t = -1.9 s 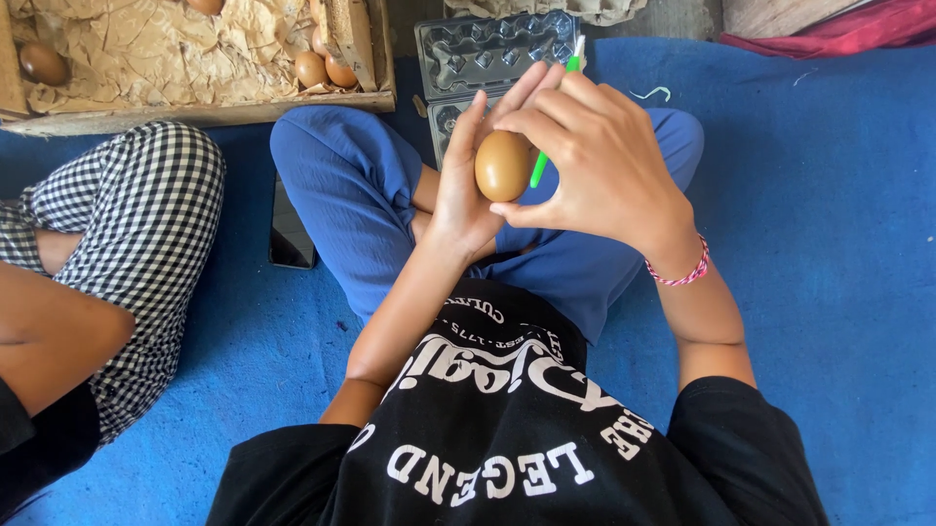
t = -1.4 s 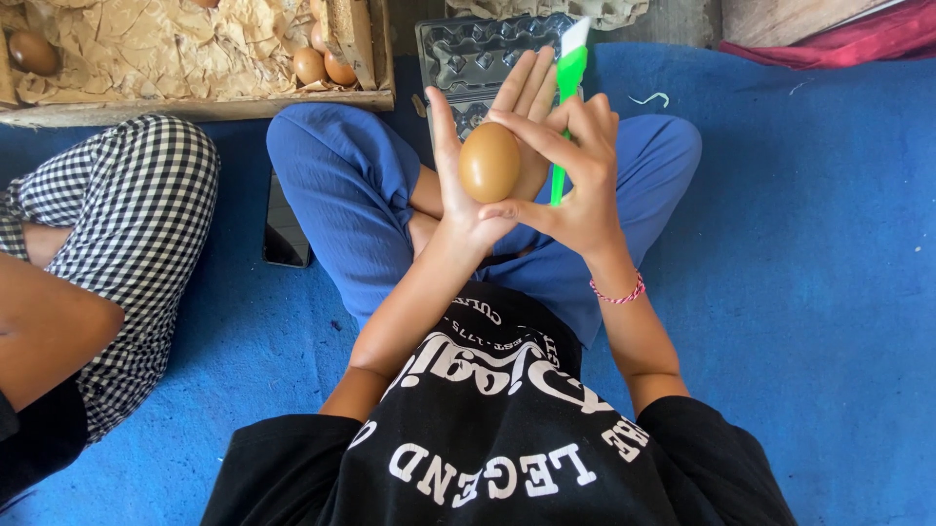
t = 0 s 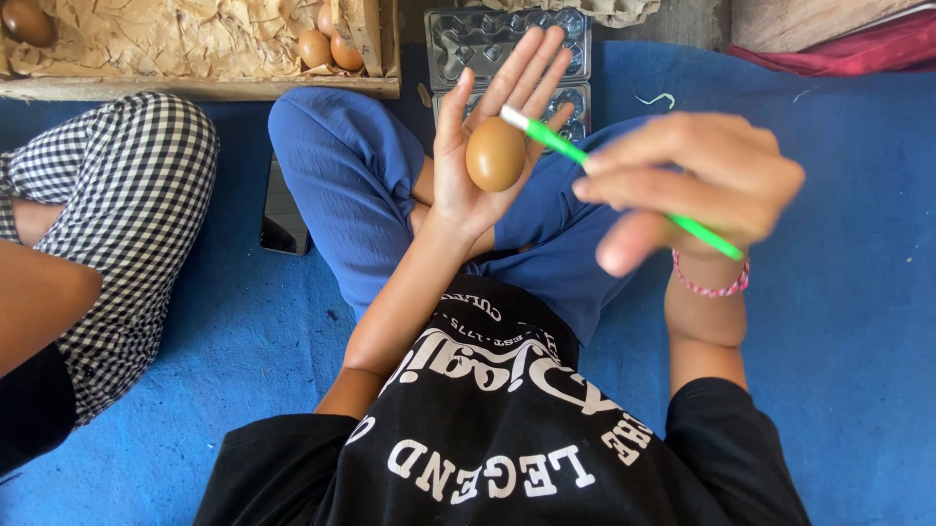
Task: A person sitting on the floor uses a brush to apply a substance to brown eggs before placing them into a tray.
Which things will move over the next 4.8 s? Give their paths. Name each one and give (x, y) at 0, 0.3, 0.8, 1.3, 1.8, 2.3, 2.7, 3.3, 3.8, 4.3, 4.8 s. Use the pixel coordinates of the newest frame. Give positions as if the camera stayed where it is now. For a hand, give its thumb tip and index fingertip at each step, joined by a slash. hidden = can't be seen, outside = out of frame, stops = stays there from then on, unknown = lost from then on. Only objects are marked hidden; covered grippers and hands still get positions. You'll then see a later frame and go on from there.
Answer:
green brush with white bristles: (617, 178) (586, 192) (582, 154) (631, 179) (656, 165) (594, 136) (646, 128) hidden hidden outside outside
brown egg: (496, 155) (500, 148) (502, 149) (484, 144) (481, 138) (496, 147) (550, 120) outside outside outside outside
left hand: (465, 81)/(536, 33) (472, 79)/(549, 41) (466, 71)/(549, 35) (452, 74)/(521, 25) (443, 62)/(518, 11) (450, 66)/(533, 14) (435, 93)/(491, 61) (353, 163)/(383, 141) (344, 171)/(384, 149) (341, 163)/(386, 144) (315, 159)/(363, 138)
right hand: (585, 280)/(580, 200) (530, 271)/(555, 210) (557, 177)/(566, 183) (715, 226)/(637, 190) (668, 151)/(623, 183) (487, 185)/(500, 105) (527, 149)/(579, 72) unknown

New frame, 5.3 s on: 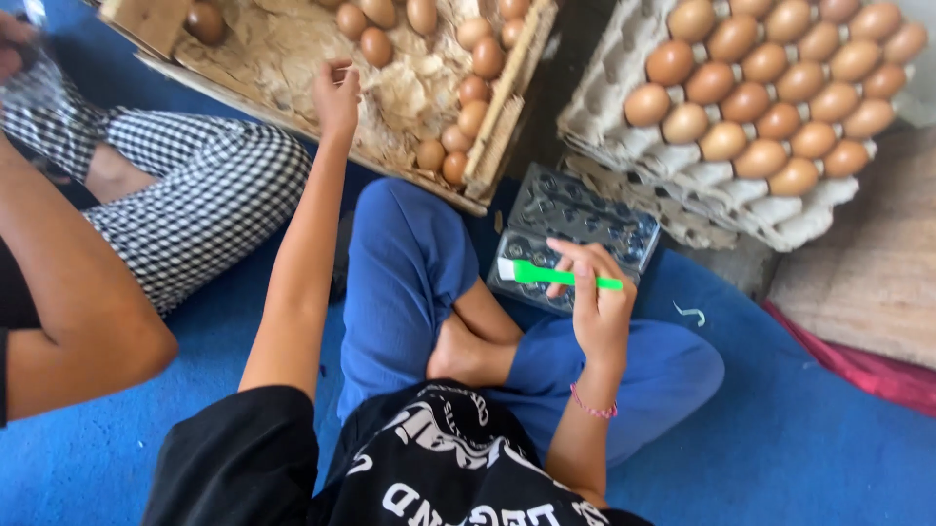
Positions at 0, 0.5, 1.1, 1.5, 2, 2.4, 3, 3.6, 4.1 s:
green brush with white bristles: (560, 276) (564, 263) (578, 252) (660, 312) (682, 493) (685, 482) (698, 454) (636, 489) (635, 520)
brown egg: (423, 15) (423, 15) (440, 40) (555, 247) (572, 368) (573, 388) (568, 383) (568, 366) (582, 369)
left hand: (350, 72)/(347, 61) (410, 41)/(407, 20) (444, 63)/(431, 16) (526, 235)/(584, 234) (580, 316)/(612, 325) (592, 328)/(640, 342) (579, 330)/(628, 337) (574, 311)/(601, 330) (578, 320)/(612, 335)
right hand: (576, 259)/(551, 244) (576, 247)/(558, 239) (593, 250)/(582, 248) (721, 354)/(678, 330) (761, 523)/(674, 496) (781, 500)/(689, 490) (793, 489)/(717, 462) outside/(631, 500) outside/(619, 503)

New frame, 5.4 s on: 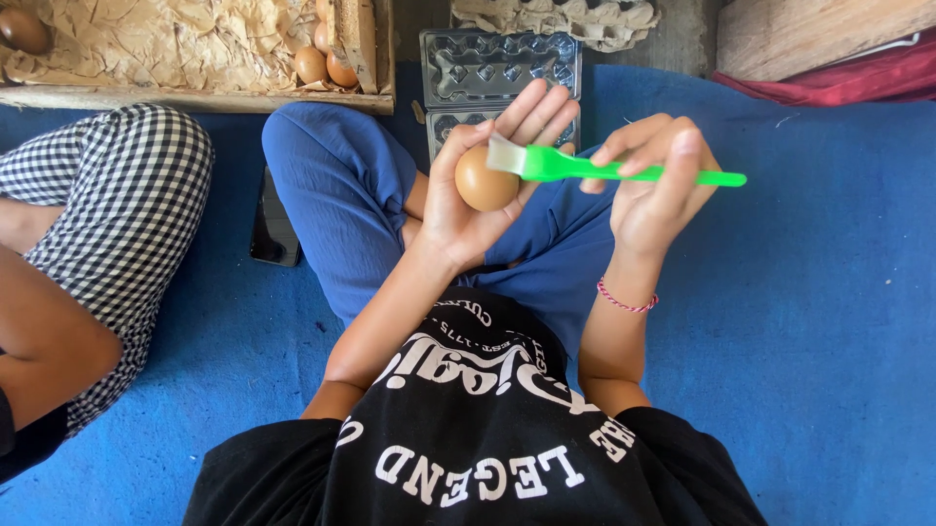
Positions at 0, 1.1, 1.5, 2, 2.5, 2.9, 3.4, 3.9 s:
green brush with white bristles: (614, 169) (650, 137) (595, 205) (593, 268) (651, 192) (643, 197) (649, 262) (638, 204)
brown egg: (487, 177) (485, 169) (492, 167) (499, 153) (525, 156) (518, 153) stops
left hand: (483, 128)/(543, 82) (469, 110)/(514, 71) (466, 107)/(483, 116) (462, 101)/(501, 115) (538, 215)/(530, 103) (541, 198)/(510, 106) (523, 200)/(519, 114) (536, 197)/(504, 110)
right hand: (700, 132)/(645, 167) (725, 88)/(670, 123) (657, 227)/(632, 219) (599, 272)/(578, 263) (736, 191)/(676, 193) (722, 209)/(663, 208) (702, 253)/(649, 253) (706, 210)/(650, 216)

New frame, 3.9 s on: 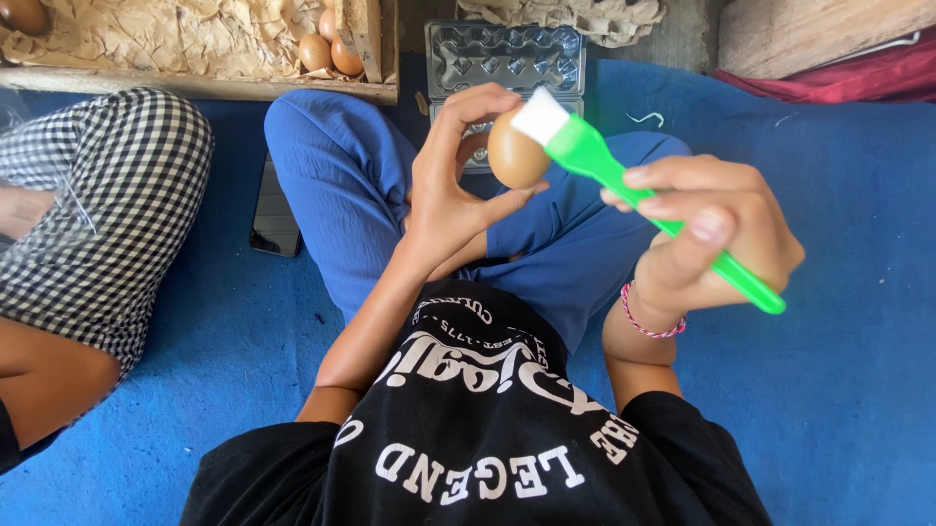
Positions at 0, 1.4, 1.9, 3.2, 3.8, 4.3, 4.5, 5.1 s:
green brush with white bristles: (648, 200) (623, 239) (601, 235) (636, 196) (647, 111) (690, 171) (579, 206) (608, 203)
brown egg: (519, 148) (521, 151) (527, 155) (514, 195) (517, 203) (508, 173) (510, 169) (521, 183)
left hand: (540, 190)/(510, 101) (536, 195)/(526, 112) (536, 193)/(537, 113) (509, 155)/(552, 120) (509, 149)/(564, 127) (495, 138)/(513, 130) (495, 133)/(518, 122) (482, 133)/(543, 123)
right hand: (720, 207)/(659, 212) (615, 215)/(605, 229) (575, 206)/(588, 234) (682, 149)/(632, 185) (711, 27)/(656, 99) (732, 112)/(671, 148) (583, 183)/(577, 201) (648, 146)/(597, 184)

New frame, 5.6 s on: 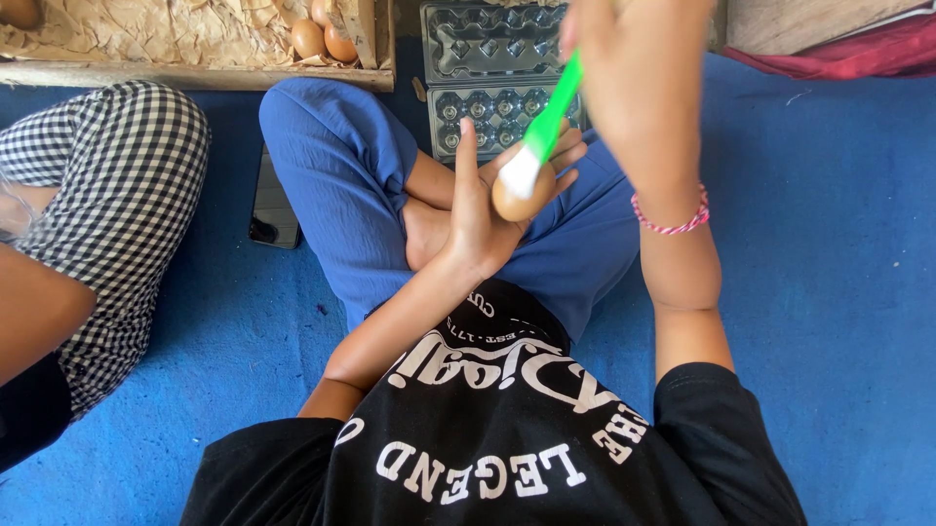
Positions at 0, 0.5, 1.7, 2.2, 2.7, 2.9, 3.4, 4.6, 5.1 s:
green brush with white bristles: (557, 102) (618, 66) (585, 182) (580, 256) (574, 122) (477, 141) (446, 94) (583, 189) (551, 129)
brown egg: (522, 187) (517, 189) (499, 177) (479, 172) (493, 175) (494, 174) (496, 172) (468, 151) (477, 151)
left hand: (462, 122)/(564, 122) (460, 123)/(557, 117) (418, 95)/(536, 51) (433, 94)/(521, 56) (451, 92)/(531, 84) (442, 103)/(496, 124) (434, 101)/(510, 94) (417, 85)/(490, 42) (432, 88)/(508, 51)
right hand: outside/(563, 23) outside/(651, 3) (497, 219)/(535, 161) (570, 331)/(564, 259) (525, 129)/(535, 154) (427, 149)/(442, 137) (398, 116)/(426, 113) (611, 205)/(583, 182) (562, 80)/(537, 122)

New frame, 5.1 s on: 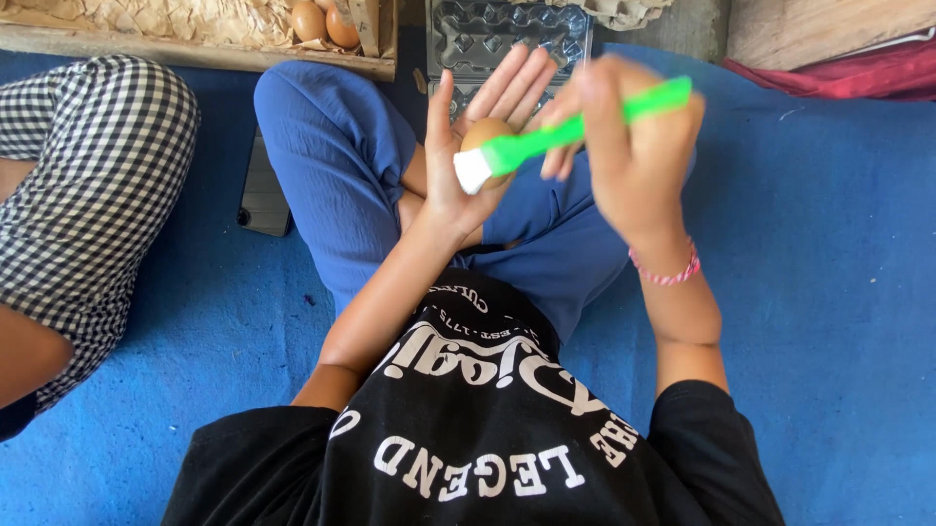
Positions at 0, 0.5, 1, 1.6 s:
green brush with white bristles: (570, 131) (671, 79) (573, 148) (610, 153)
brown egg: (487, 149) (487, 160) (512, 139) (566, 157)
left hand: (446, 82)/(525, 51) (439, 85)/(523, 59) (462, 71)/(539, 30) (364, 141)/(401, 134)
right hand: (587, 83)/(556, 123) (684, 45)/(631, 76) (497, 176)/(523, 99) (522, 208)/(592, 115)

